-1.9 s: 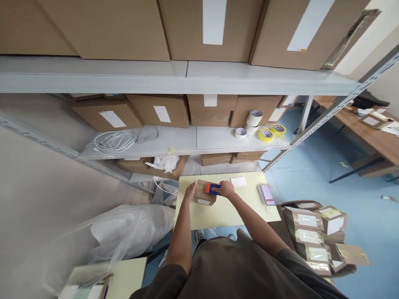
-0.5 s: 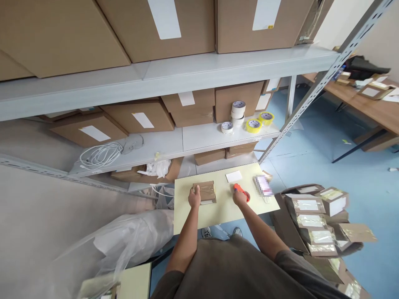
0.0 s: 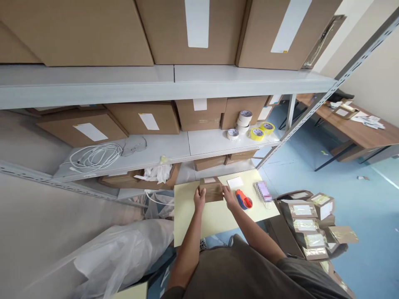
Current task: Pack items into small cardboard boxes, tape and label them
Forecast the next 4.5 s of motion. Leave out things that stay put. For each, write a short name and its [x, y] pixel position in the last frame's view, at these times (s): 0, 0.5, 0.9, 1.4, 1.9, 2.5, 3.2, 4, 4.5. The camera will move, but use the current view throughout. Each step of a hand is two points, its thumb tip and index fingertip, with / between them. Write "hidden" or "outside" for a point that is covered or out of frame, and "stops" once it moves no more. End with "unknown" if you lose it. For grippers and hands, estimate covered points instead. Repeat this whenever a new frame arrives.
white adhesive label: [235, 183] [235, 183] [235, 183] [233, 180] [235, 180] [239, 178] [248, 179] [253, 173] [227, 176]
left hand: [204, 189]/[203, 186] [209, 201]/[204, 196] [213, 189]/[207, 182] [229, 181]/[224, 177] [230, 179]/[230, 179] [240, 175]/[238, 178] [246, 176]/[242, 177] unknown
right hand: [221, 186]/[219, 188] [217, 201]/[217, 198] [233, 191]/[233, 184] [239, 185]/[236, 181] [240, 185]/[237, 180] [238, 188]/[237, 179] [258, 174]/[256, 178] [259, 173]/[256, 172] [242, 176]/[240, 172]

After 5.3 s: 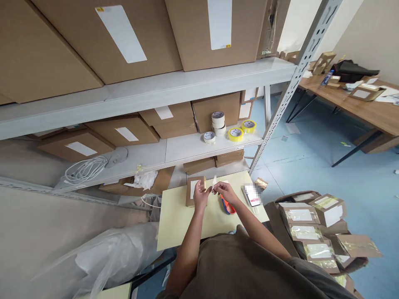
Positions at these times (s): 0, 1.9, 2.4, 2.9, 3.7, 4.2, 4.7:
white adhesive label: [204, 185] [104, 229] [132, 205] [186, 195] [200, 194] [200, 195] [194, 194]
strip of label backing paper: [214, 182] [146, 185] hidden hidden hidden hidden hidden
left hand: [210, 185]/[205, 182] [98, 229]/[110, 231] [134, 210]/[140, 211] [182, 202]/[183, 201] [196, 200]/[195, 199] [197, 199]/[198, 196] [195, 198]/[194, 188]
right hand: [214, 187]/[214, 191] [144, 181]/[149, 181] [145, 197]/[150, 202] [188, 197]/[191, 199] [203, 198]/[206, 196] [204, 200]/[205, 194] [198, 199]/[201, 196]

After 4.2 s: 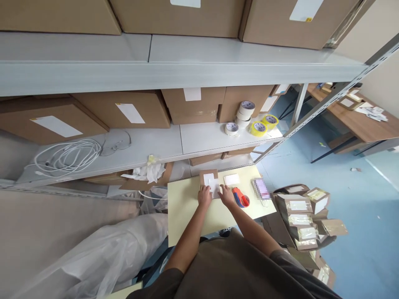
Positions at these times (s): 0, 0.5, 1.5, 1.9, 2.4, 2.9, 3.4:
small cardboard box: [209, 183] [205, 183] [214, 178] [287, 194] [371, 258] [380, 290] [341, 293]
left hand: [212, 193]/[212, 189] [209, 191]/[206, 181] [212, 190]/[205, 180] [280, 200]/[272, 186] [358, 255]/[346, 237] [380, 279]/[365, 258] [352, 246]/[339, 229]
right hand: [219, 193]/[219, 187] [215, 192]/[215, 189] [219, 193]/[221, 186] [288, 208]/[288, 205] [364, 271]/[362, 267] outside [388, 279]/[386, 275]

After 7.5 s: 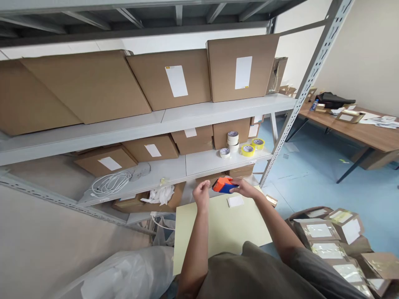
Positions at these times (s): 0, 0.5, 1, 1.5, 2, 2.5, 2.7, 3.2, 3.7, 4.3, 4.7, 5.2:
red and blue tape dispenser: [217, 178] [218, 165] [210, 162] stops
left hand: [208, 181]/[209, 181] [194, 187]/[180, 181] [196, 200]/[189, 193] [193, 220]/[191, 214] [178, 274]/[174, 264] outside outside outside unknown

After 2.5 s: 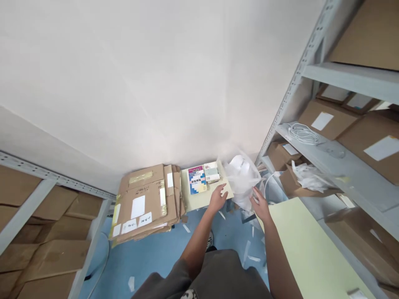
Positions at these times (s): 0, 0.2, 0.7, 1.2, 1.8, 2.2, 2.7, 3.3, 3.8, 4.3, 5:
blue and white book: [198, 181] [198, 181] [198, 181] [197, 181] [196, 183] [194, 179] [197, 169] [257, 197] outside outside [394, 270]
left hand: [228, 192]/[227, 184] [213, 184]/[214, 177] [202, 182]/[201, 178] unknown
right hand: [250, 196]/[251, 187] [235, 186]/[236, 178] [215, 177]/[215, 171] [203, 183]/[201, 178] [202, 188]/[199, 183] [199, 181]/[199, 175] [204, 170]/[205, 167] [267, 208]/[266, 199] outside outside outside

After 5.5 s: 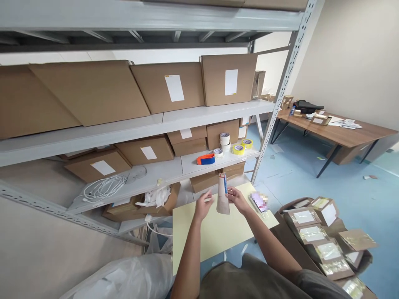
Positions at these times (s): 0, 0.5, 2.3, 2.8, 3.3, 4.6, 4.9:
red and blue tape dispenser: [206, 159] [206, 159] [206, 159] [206, 159] [206, 159] [210, 178] [227, 199]
blue and white book: [223, 194] [221, 190] [191, 222] [184, 219] stops
left hand: [216, 200]/[212, 189] [214, 198]/[210, 187] [187, 231]/[184, 226] [182, 225]/[180, 218] [202, 199]/[199, 192] [195, 208]/[193, 201] [201, 214]/[199, 207]
right hand: [225, 195]/[223, 190] [229, 189]/[229, 184] unknown

